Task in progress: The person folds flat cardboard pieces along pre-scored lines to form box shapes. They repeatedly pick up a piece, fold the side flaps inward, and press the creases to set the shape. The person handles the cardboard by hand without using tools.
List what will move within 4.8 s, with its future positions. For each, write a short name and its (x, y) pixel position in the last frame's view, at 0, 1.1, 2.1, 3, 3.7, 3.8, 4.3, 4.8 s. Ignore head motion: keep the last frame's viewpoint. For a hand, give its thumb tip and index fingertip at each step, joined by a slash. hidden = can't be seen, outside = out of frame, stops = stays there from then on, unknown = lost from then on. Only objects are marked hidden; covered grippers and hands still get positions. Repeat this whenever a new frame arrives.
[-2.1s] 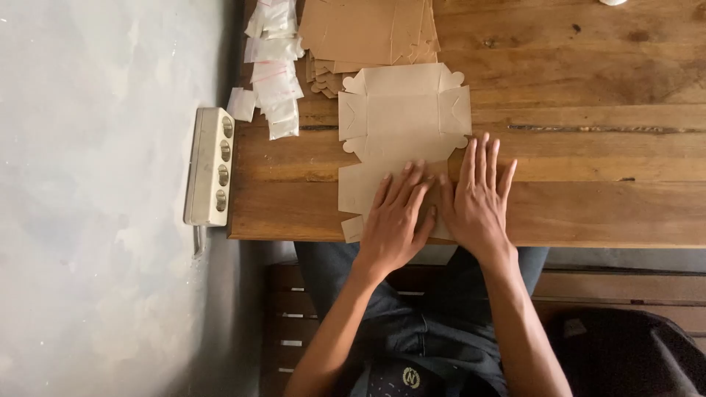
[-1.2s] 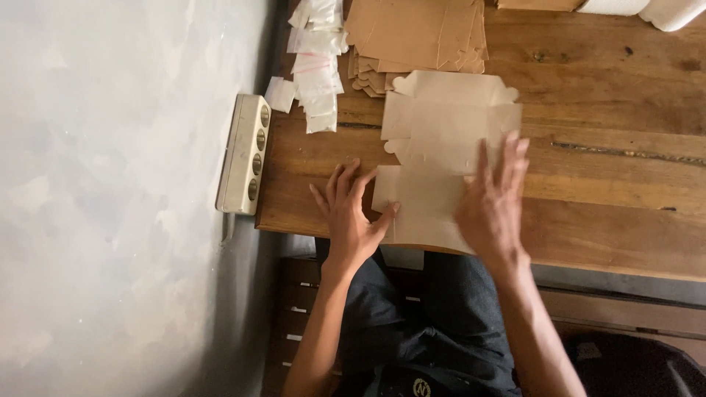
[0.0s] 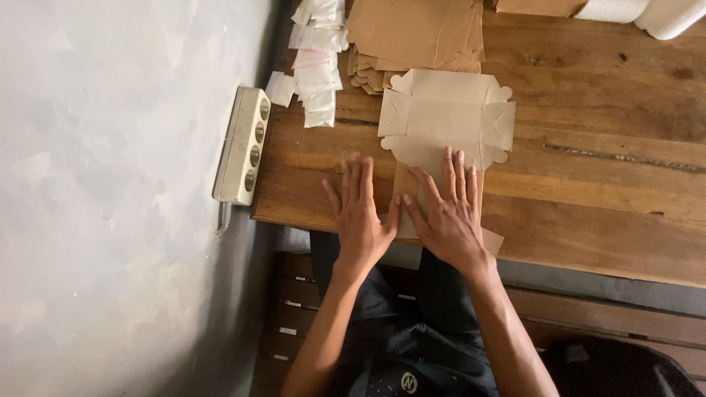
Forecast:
left hand: (398, 198)/(371, 158) (403, 191)/(359, 165) (398, 197)/(356, 166) (405, 193)/(368, 155) (401, 169)/(364, 138) (402, 166)/(365, 134) (399, 203)/(365, 164) (398, 167)/(384, 125)
right hand: (405, 198)/(410, 167) (410, 200)/(411, 166) (410, 200)/(413, 169) (410, 201)/(413, 169) (410, 201)/(413, 169) (409, 202)/(412, 168) (409, 201)/(413, 170) (434, 201)/(428, 173)

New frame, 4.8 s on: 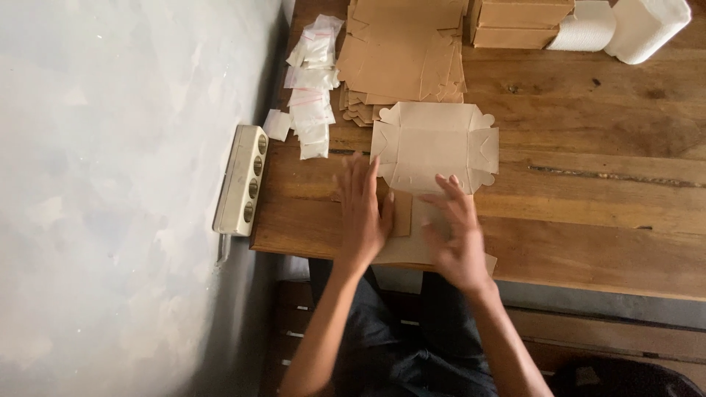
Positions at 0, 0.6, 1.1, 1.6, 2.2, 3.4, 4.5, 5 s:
flat die-cut cardboard box blank: (431, 185) (437, 189) (460, 202) (431, 227) (427, 232) (420, 234) stops
left hand: (391, 193)/(375, 154) (385, 223)/(395, 204) (374, 215)/(367, 190) (379, 207)/(372, 194) (428, 224)/(416, 185) (451, 210)/(446, 199) (448, 216)/(450, 180) (449, 214)/(450, 180)
right hand: (428, 224)/(420, 197) (491, 230)/(473, 204) (545, 232)/(558, 230) (500, 198)/(502, 192) (482, 207)/(484, 192) (455, 216)/(476, 177) (453, 217)/(479, 178) (455, 185)/(479, 153)

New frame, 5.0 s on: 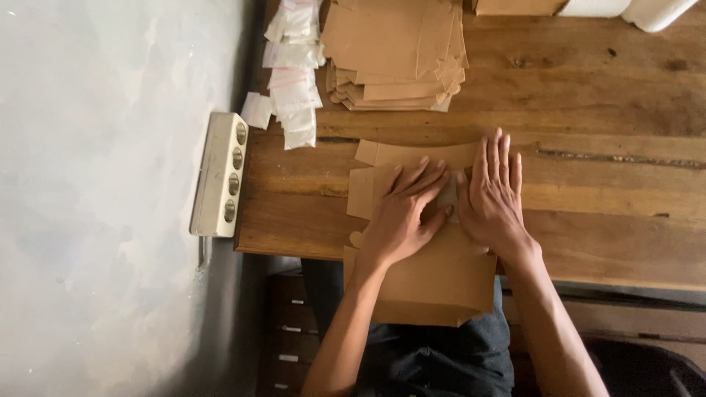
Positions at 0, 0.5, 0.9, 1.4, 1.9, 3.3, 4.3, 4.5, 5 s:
right hand: (456, 176)/(482, 139) (460, 193)/(482, 152) (457, 214)/(480, 172) (460, 173)/(489, 140) (456, 193)/(485, 153) (453, 204)/(480, 157) (459, 171)/(486, 133) (454, 187)/(482, 148) (452, 218)/(481, 179)

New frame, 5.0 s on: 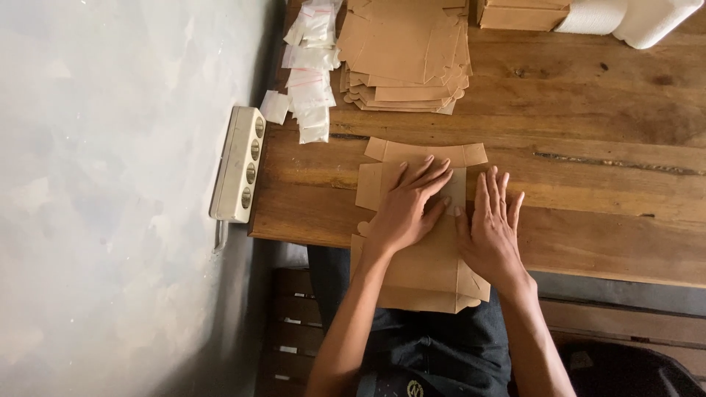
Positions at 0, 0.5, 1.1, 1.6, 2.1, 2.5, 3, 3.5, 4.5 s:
left hand: (448, 200)/(454, 170) (449, 201)/(453, 170) (407, 173)/(413, 158) (384, 202)/(359, 173) (386, 210)/(386, 196) (378, 214)/(376, 185) (382, 195)/(350, 157) (383, 173)/(353, 139) (383, 188)/(351, 153)
right hand: (454, 211)/(482, 176) (460, 173)/(486, 140) (455, 224)/(458, 169) (433, 234)/(424, 175) (401, 215)/(402, 174) (396, 215)/(391, 187) stops

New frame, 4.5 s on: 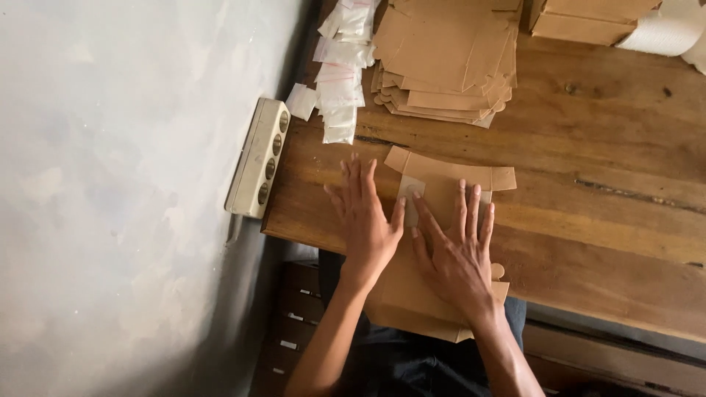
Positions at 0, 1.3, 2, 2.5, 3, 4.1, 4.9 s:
flat die-cut cardboard box blank: (437, 244) (437, 243) (437, 242) (439, 243) (438, 243) (449, 218) (446, 220)
left hand: (403, 200)/(375, 160) (404, 200)/(378, 162) (405, 188)/(382, 151) (398, 224)/(376, 186) (405, 193)/(381, 157) (409, 202)/(400, 198) (392, 247)/(404, 248)
right hand: (414, 233)/(415, 195) (412, 231)/(413, 194) (414, 232)/(413, 195) (413, 233)/(414, 196) (413, 232)/(414, 195) (532, 205)/(559, 181) (490, 269)/(471, 245)

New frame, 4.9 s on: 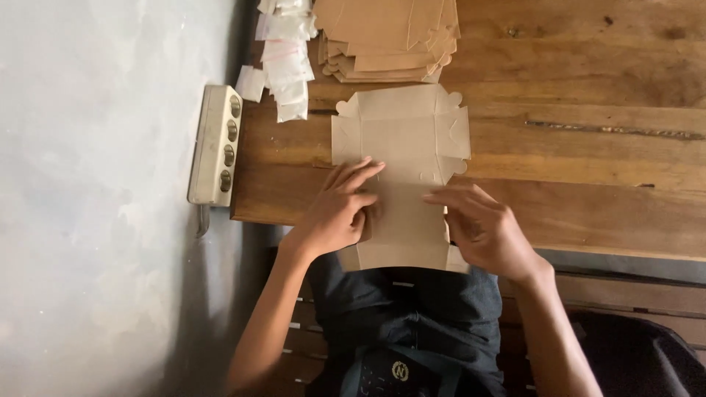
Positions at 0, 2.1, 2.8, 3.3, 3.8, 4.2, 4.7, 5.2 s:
left hand: (357, 214)/(369, 213) (447, 200)/(424, 156) (444, 202)/(430, 159) (441, 208)/(437, 164) (443, 212)/(427, 165) stops

